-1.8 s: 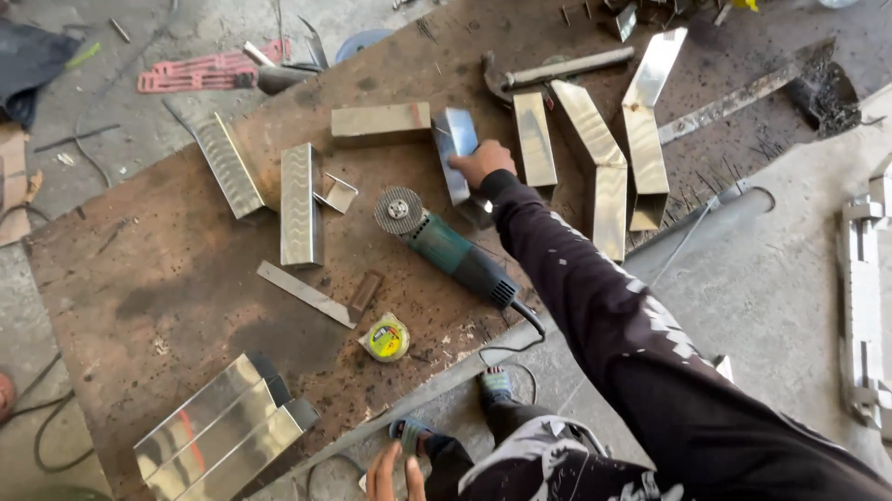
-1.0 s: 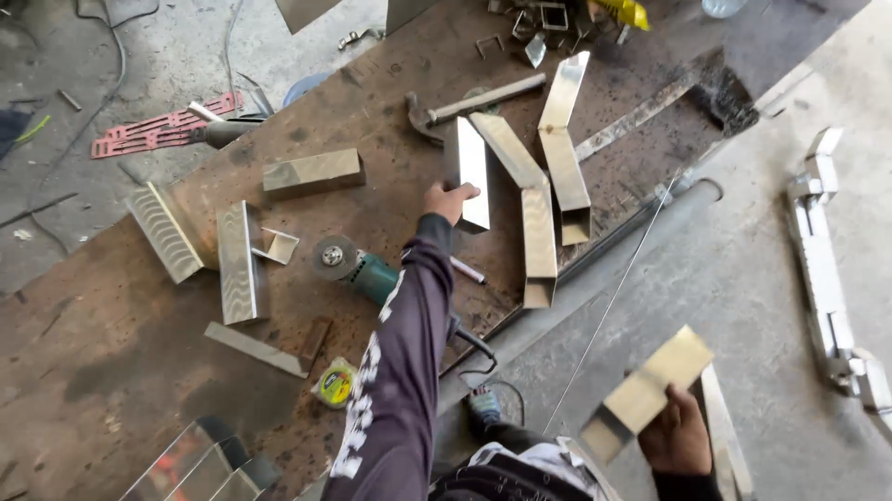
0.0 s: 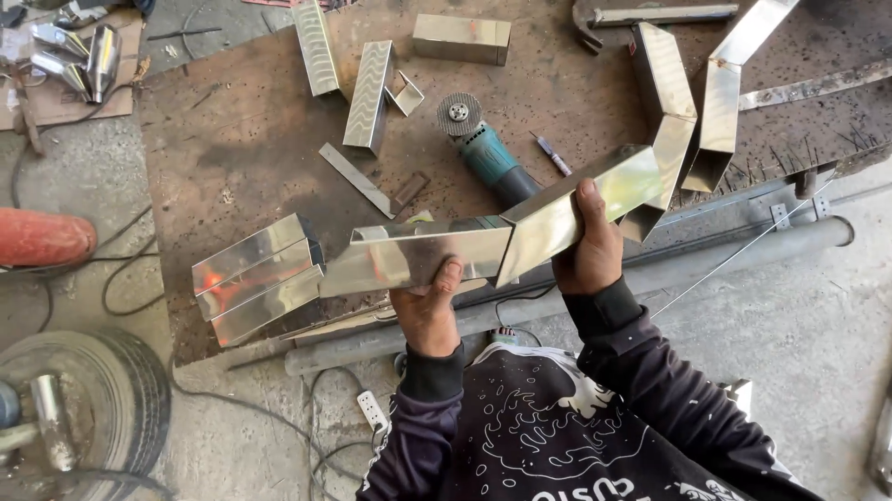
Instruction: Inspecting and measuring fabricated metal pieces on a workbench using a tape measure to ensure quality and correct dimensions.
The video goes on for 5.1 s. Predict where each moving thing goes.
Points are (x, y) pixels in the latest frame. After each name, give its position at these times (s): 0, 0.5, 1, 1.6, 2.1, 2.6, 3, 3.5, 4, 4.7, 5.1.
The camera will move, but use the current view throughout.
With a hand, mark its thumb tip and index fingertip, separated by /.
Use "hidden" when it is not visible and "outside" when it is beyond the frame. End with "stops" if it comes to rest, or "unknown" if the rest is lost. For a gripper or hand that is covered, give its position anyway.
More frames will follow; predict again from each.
long mitred steel square tube: (578, 212) (608, 222) (660, 205) (555, 252) (525, 327) (521, 280) (548, 243) (562, 244) (575, 242) (573, 214) (573, 211)
short mitred steel square tube: (415, 256) (381, 247) (379, 258) (392, 266) (341, 242) (343, 260) (372, 277) (385, 277) (372, 280) (389, 280) (392, 276)
left hand: (463, 267)/(438, 246) (415, 241)/(378, 227) (398, 287)/(397, 283) (369, 276)/(357, 253) (307, 248)/(320, 241) (328, 260)/(339, 246) (397, 287)/(366, 278) (414, 287)/(390, 277) (397, 290)/(365, 280) (417, 285)/(378, 278) (425, 284)/(388, 273)
right hand: (585, 184)/(570, 188) (630, 203)/(610, 181) (689, 241)/(664, 190) (633, 287)/(547, 272) (546, 345)/(501, 307) (519, 295)/(511, 293) (543, 233)/(535, 234) (556, 233)/(546, 237) (573, 276)/(570, 217) (591, 243)/(577, 180) (594, 237)/(573, 173)

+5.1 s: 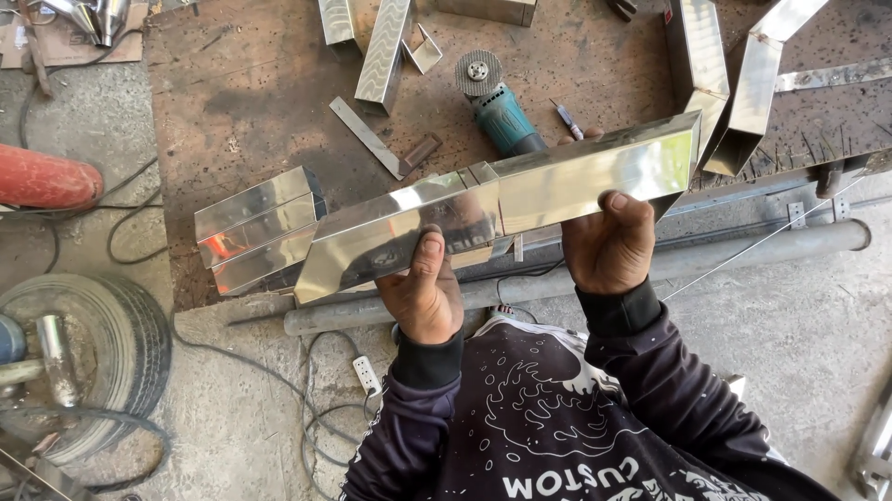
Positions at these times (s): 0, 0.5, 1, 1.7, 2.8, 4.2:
long mitred steel square tube: (596, 174) (592, 173) (579, 179) (549, 219) (564, 181) (575, 208)
short mitred steel square tube: (400, 232) (398, 232) (392, 237) (378, 235) (389, 229) (384, 246)
left hand: (434, 242)/(397, 228) (432, 242)/(389, 227) (478, 252)/(451, 239) (461, 262)/(445, 247) (465, 232)/(447, 224) (484, 245)/(446, 226)
right hand: (616, 201)/(601, 133) (615, 197)/(597, 120) (582, 211)/(585, 135) (605, 177)/(549, 174) (557, 186)/(554, 187) (549, 224)/(545, 227)

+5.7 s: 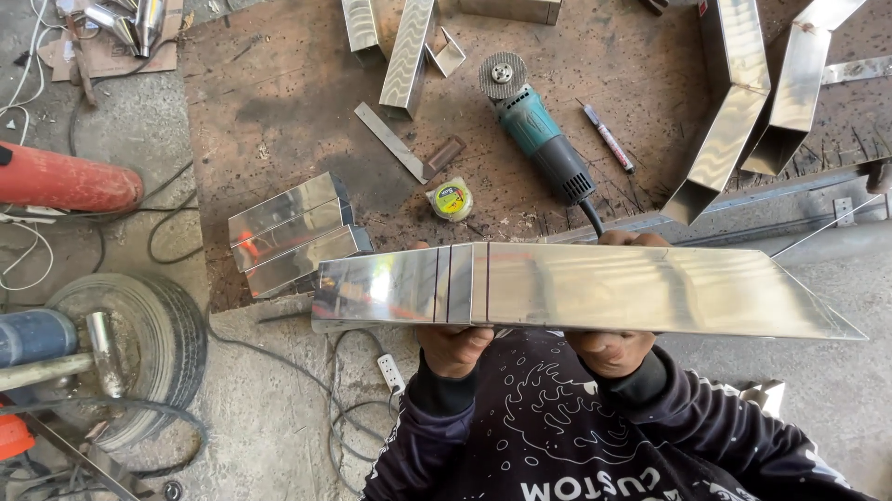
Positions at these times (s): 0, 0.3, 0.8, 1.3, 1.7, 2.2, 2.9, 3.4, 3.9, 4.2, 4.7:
long mitred steel square tube: (655, 289) (660, 299) (661, 299) (660, 302) (664, 295) (667, 276) (668, 271) (667, 265) stops
left hand: (487, 331)/(421, 257) (487, 351)/(416, 255) (481, 351)/(431, 256) (478, 354)/(432, 260) (508, 329)/(434, 241) (506, 327)/(428, 248) (508, 314)/(506, 314) (516, 310)/(514, 317) (510, 323)/(503, 312) stops
right hand: (582, 321)/(629, 238) (581, 370)/(639, 239) (598, 370)/(667, 251) (599, 358)/(657, 245) (603, 373)/(650, 249) (617, 324)/(629, 241) (617, 335)/(651, 231) (616, 332)/(657, 226) (624, 320)/(626, 233) (624, 317)/(604, 233) (622, 315)/(614, 233)

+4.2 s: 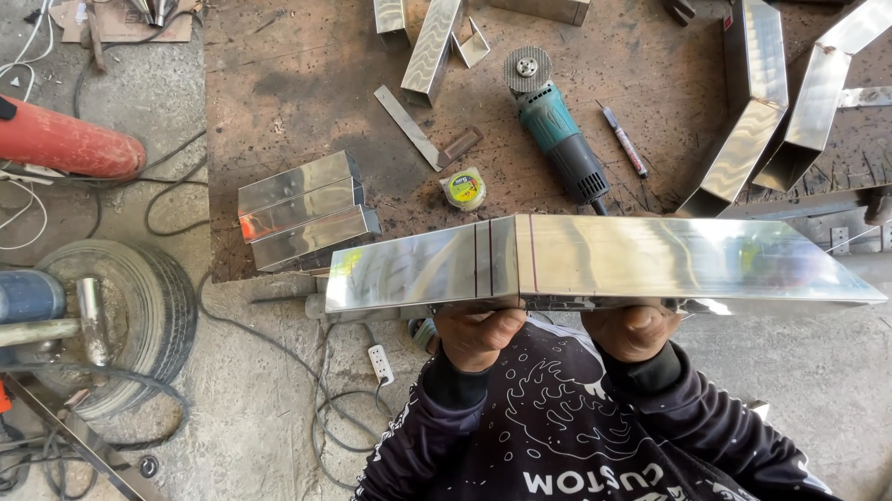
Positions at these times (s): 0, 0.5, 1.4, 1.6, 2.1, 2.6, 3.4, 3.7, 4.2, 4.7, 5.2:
long mitred steel square tube: (690, 260) (686, 260) (694, 246) (663, 229) (646, 219) (644, 221) (617, 185) (608, 171) (604, 173) (606, 175) (602, 182)
short mitred steel square tube: (422, 266) (420, 264) (435, 255) (432, 241) (431, 231) (432, 231) (425, 206) (428, 199) (429, 201) stops
left hand: (523, 312)/(516, 302) (521, 312)/(515, 301) (531, 304)/(519, 279) (529, 282)/(530, 271) (532, 268)/(515, 248) (533, 266)/(512, 241) (504, 199)/(489, 190) (494, 186)/(493, 191) (498, 189)/(490, 206) (500, 191)/(485, 215) (499, 195)/(485, 215)
right hand: (642, 313)/(626, 230) (640, 310)/(637, 230) (645, 295)/(663, 219) (613, 266)/(606, 271) (602, 245)/(599, 247) (600, 244)/(598, 238) (579, 183)/(601, 167) (567, 164)/(596, 163) (567, 164)/(592, 172) (570, 165)/(595, 170) (571, 172)/(591, 176)

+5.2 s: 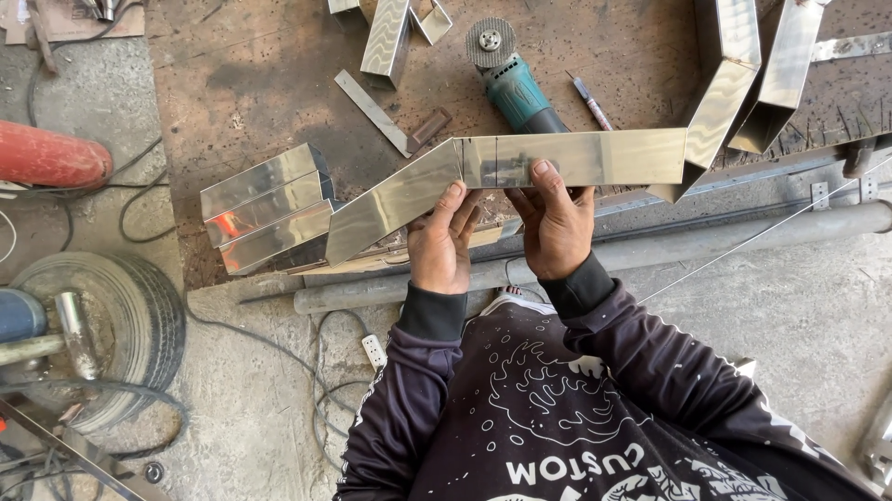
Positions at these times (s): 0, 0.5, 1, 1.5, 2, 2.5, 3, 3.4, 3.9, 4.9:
long mitred steel square tube: (573, 159) (627, 205) (577, 247) (658, 133) outside (597, 62) stops
short mitred steel square tube: (394, 200) (407, 240) (537, 198) (611, 144) outside (687, 41) (679, 57) (656, 75) (579, 52) (386, 229)
yellow tape measure: (435, 171) (435, 171) (435, 171) (435, 171) (435, 171) (435, 171) (435, 171) (435, 171) (435, 171) (455, 169)
left hand: (463, 183)/(451, 204) (509, 270)/(500, 264) (534, 245)/(520, 229) (556, 225)/(534, 193) (459, 342)/(430, 327) (465, 335)/(463, 347) (446, 316)/(442, 312) (392, 318)/(386, 309) (325, 262)/(281, 221) (382, 221)/(385, 217)
right hand: (535, 153)/(557, 155) (565, 230)/(574, 250) (581, 267)/(551, 247) (641, 166)/(622, 153) (625, 42)/outside (672, 49)/(678, 34) (654, 69)/(703, 20) (638, 95)/(677, 47) (567, 107)/(600, 50) (440, 189)/(455, 152)

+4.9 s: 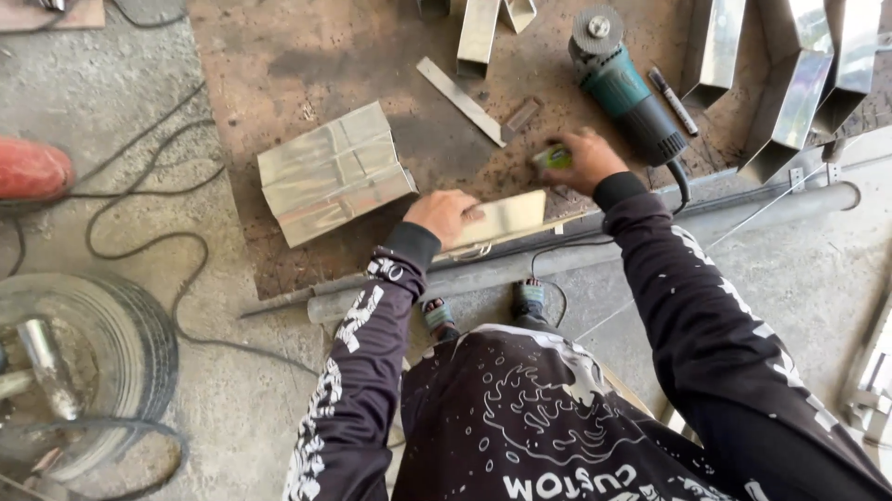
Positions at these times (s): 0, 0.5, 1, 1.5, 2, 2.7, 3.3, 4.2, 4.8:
short mitred steel square tube: (491, 221) (496, 220) (496, 220) (496, 220) (496, 220) (491, 209) (491, 199) (500, 192) (494, 195)
yellow tape measure: (553, 157) (562, 272) (546, 297) (538, 281) (559, 278) (581, 273) (539, 262) (593, 201) (594, 199)
left hand: (485, 213)/(474, 210) (552, 274)/(533, 258) (542, 309)/(534, 285) (526, 278)/(519, 272) (561, 301)/(555, 271) (493, 217)/(507, 200) (533, 256)/(522, 250) (519, 226)/(504, 168) (510, 219)/(502, 173)
right hand: (537, 179)/(548, 141) (551, 294)/(548, 256) (546, 317)/(520, 281) (527, 310)/(524, 254) (562, 295)/(528, 262) (591, 256)/(562, 252) (539, 267)/(523, 243) (581, 202)/(582, 191) (583, 199)/(581, 189)

